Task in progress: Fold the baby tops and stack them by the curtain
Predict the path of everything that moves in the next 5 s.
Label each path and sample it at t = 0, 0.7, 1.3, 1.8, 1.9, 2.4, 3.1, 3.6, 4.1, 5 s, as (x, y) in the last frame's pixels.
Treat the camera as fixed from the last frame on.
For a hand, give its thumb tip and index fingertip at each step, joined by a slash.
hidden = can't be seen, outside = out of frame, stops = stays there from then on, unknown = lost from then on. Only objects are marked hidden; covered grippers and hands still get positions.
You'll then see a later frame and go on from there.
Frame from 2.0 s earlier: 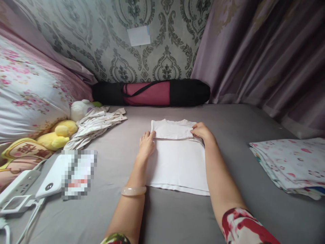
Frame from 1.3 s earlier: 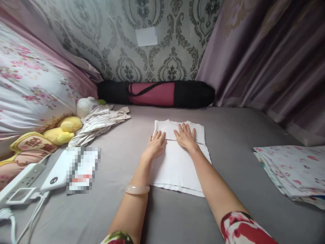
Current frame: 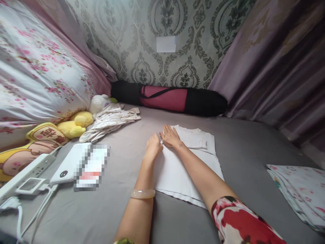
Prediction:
white long-sleeved baby top: (185, 160) (187, 161) (187, 161) (189, 162) (189, 162) (189, 162) (189, 162) (189, 162) (189, 162) (193, 166)
left hand: (158, 143)/(159, 138) (162, 141)/(166, 131) (170, 146)/(170, 139) (179, 149)/(179, 141) (179, 150)/(178, 141) (178, 150)/(179, 141) (177, 148)/(176, 139) (177, 147)/(174, 138) (178, 150)/(175, 140) (158, 193)/(160, 187)
right hand: (161, 132)/(164, 126) (172, 133)/(173, 126) (179, 135)/(181, 129) (189, 136)/(194, 130) unknown

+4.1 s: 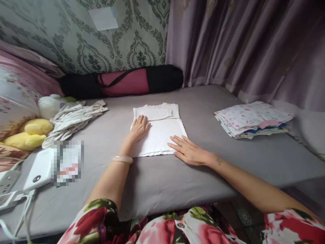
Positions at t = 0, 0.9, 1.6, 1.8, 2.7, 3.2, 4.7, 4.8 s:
left hand: (149, 124)/(146, 118) (136, 157)/(138, 154) (128, 153)/(136, 149) (127, 150)/(135, 146) (130, 134)/(131, 136) (132, 120)/(134, 120) (135, 119)/(134, 120) (136, 119)/(133, 120)
right hand: (175, 153)/(168, 145) (191, 152)/(186, 149) (193, 145)/(182, 145) (197, 142)/(184, 141) (194, 127)/(189, 126) (184, 113)/(182, 111) stops

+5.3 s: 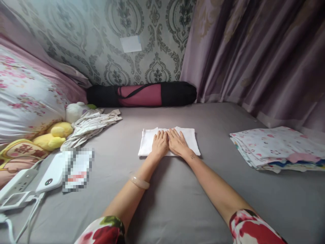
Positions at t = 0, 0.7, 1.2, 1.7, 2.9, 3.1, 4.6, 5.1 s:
left hand: (167, 140)/(166, 132) (164, 138)/(160, 131) (159, 139)/(156, 133) (150, 142)/(149, 135) (166, 154)/(163, 140) (165, 139)/(163, 131) (165, 135)/(161, 129) (163, 136)/(159, 130)
right hand: (169, 139)/(167, 131) (172, 138)/(173, 131) (179, 139)/(184, 132) (187, 141)/(189, 133) (169, 153)/(171, 139) (171, 140)/(171, 132) (175, 136)/(176, 128) (176, 136)/(178, 129)

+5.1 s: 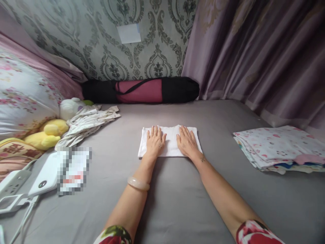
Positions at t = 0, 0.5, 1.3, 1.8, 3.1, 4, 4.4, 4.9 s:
white long-sleeved baby top: (170, 141) (170, 141) (170, 141) (170, 141) (170, 141) (171, 140) (173, 110) (171, 145)
left hand: (164, 135)/(160, 128) (160, 134)/(153, 129) (159, 134)/(151, 129) (169, 138)/(161, 131) (149, 133)/(151, 131) (145, 131)/(145, 128) (141, 114)/(144, 112) (138, 155)/(146, 153)
right hand: (178, 135)/(180, 127) (180, 135)/(182, 128) (183, 134)/(187, 127) (174, 138)/(177, 129) (189, 131)/(186, 127) (192, 129)/(187, 127) (201, 116)/(196, 113) (202, 155)/(190, 153)

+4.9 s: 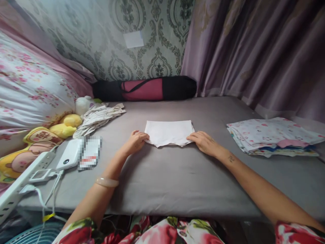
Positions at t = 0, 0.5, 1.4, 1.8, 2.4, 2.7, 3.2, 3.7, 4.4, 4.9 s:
left hand: (142, 142)/(149, 141) (160, 132)/(162, 129) (169, 129)/(167, 124) (169, 128)/(167, 123) (158, 129)/(156, 124) (154, 129)/(152, 124) (160, 127)/(157, 121) (159, 128)/(155, 123) (167, 130)/(163, 124) (167, 130)/(163, 125)
right hand: (197, 142)/(186, 141) (182, 132)/(178, 126) (171, 130)/(169, 124) (172, 128)/(171, 123) (182, 129)/(186, 123) (187, 130)/(189, 123) (183, 127)/(185, 121) (182, 129)/(185, 123) (175, 130)/(177, 124) (175, 130)/(177, 124)

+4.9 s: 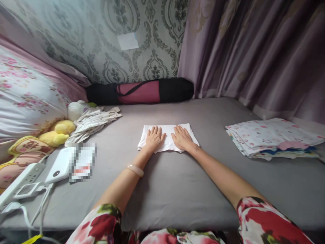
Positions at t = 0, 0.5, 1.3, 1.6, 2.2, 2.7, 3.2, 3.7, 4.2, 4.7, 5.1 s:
left hand: (165, 134)/(161, 129) (167, 134)/(165, 128) (158, 135)/(155, 129) (153, 135)/(151, 131) (151, 134)/(151, 132) (150, 133)/(152, 133) (151, 134)/(151, 133) (150, 135)/(149, 132) (146, 135)/(143, 134) (147, 136)/(145, 138) (150, 130)/(148, 130)
right hand: (173, 134)/(175, 128) (169, 134)/(169, 128) (166, 134)/(167, 127) (160, 133)/(162, 126) (158, 135)/(160, 128) (151, 140)/(152, 130) (162, 137)/(162, 129) (169, 138)/(170, 131) (194, 135)/(191, 133) (189, 135)/(190, 135) (191, 137)/(189, 133)

